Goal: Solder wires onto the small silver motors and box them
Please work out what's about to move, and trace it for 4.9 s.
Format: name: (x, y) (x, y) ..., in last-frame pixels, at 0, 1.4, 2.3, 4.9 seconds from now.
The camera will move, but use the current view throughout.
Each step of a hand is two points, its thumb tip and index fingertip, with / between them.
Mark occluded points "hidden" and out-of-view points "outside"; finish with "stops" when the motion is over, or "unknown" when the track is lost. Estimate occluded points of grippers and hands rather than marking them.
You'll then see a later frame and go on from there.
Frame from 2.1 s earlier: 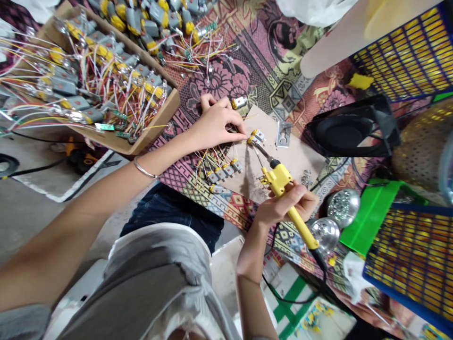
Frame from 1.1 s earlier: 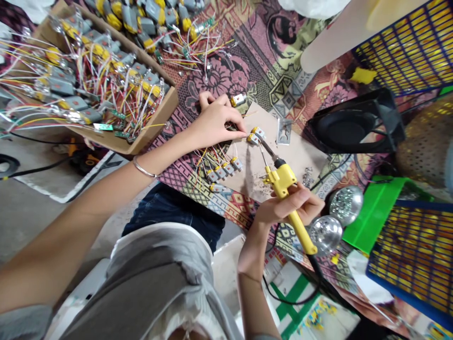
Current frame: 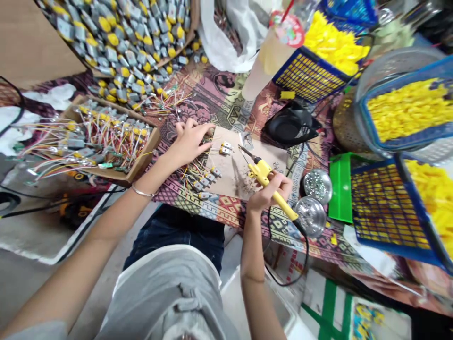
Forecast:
left hand: (213, 142)/(217, 129) (200, 91)/(196, 98) (156, 8)/(147, 16) (225, 122)/(221, 126)

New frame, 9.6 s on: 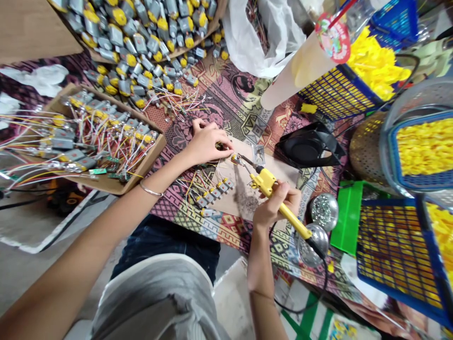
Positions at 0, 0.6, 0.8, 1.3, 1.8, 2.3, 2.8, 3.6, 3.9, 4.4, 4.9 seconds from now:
yellow soldering iron: (271, 187) (269, 187) (269, 187) (270, 187) (272, 187) (274, 187) (279, 188) (278, 191) (279, 190) (281, 190) (281, 193)
left hand: (235, 151)/(232, 152) (233, 149)/(231, 151) (233, 150)/(231, 152) (233, 150)/(231, 152) (233, 150)/(231, 152) (233, 150)/(232, 152) (215, 148)/(235, 124) (217, 140)/(219, 144) (223, 136)/(223, 139) (221, 137)/(220, 140) unknown
right hand: (286, 185)/(278, 190) (286, 185)/(277, 190) (285, 184)/(276, 190) (285, 185)/(276, 190) (289, 185)/(280, 190) (291, 185)/(281, 189) (296, 186)/(285, 189) (297, 189)/(283, 190) (299, 187)/(283, 188) (304, 190)/(285, 190) (306, 189)/(281, 187)

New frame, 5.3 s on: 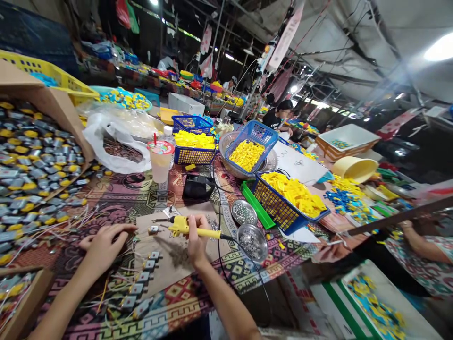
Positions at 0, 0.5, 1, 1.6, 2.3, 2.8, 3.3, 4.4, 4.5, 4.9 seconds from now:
left hand: (126, 230)/(134, 230) (128, 233)/(133, 230) (132, 233)/(138, 229) (138, 233)/(142, 231) (144, 231)/(146, 232) (143, 230)/(145, 231) (143, 229)/(144, 229) (139, 232)/(140, 233) stops
right hand: (191, 214)/(187, 224) (196, 212)/(190, 221) (195, 213)/(190, 222) (188, 215)/(187, 222) (196, 214)/(198, 222) (196, 215)/(199, 224) (193, 216)/(196, 225) (186, 220)/(189, 227) stops

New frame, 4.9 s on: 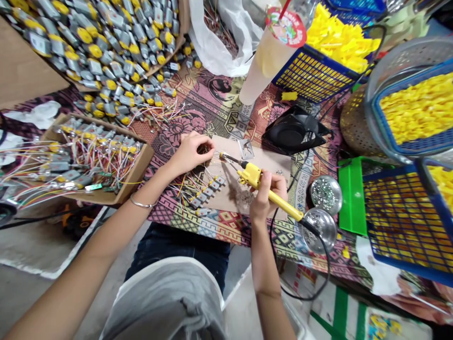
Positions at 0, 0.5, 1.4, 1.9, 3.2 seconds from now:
right hand: (267, 171)/(262, 178) (266, 172)/(262, 178) (266, 173)/(260, 178) (259, 175)/(256, 181) (262, 180)/(259, 182)

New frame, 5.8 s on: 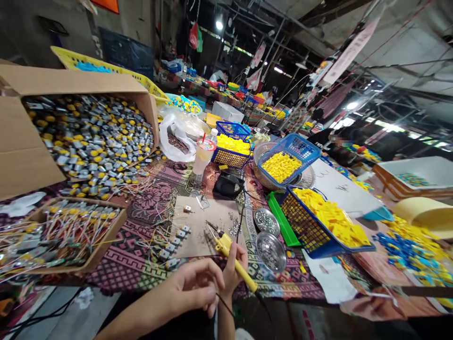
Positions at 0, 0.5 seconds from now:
left hand: (224, 302)/(224, 300) (210, 158)/(194, 136)

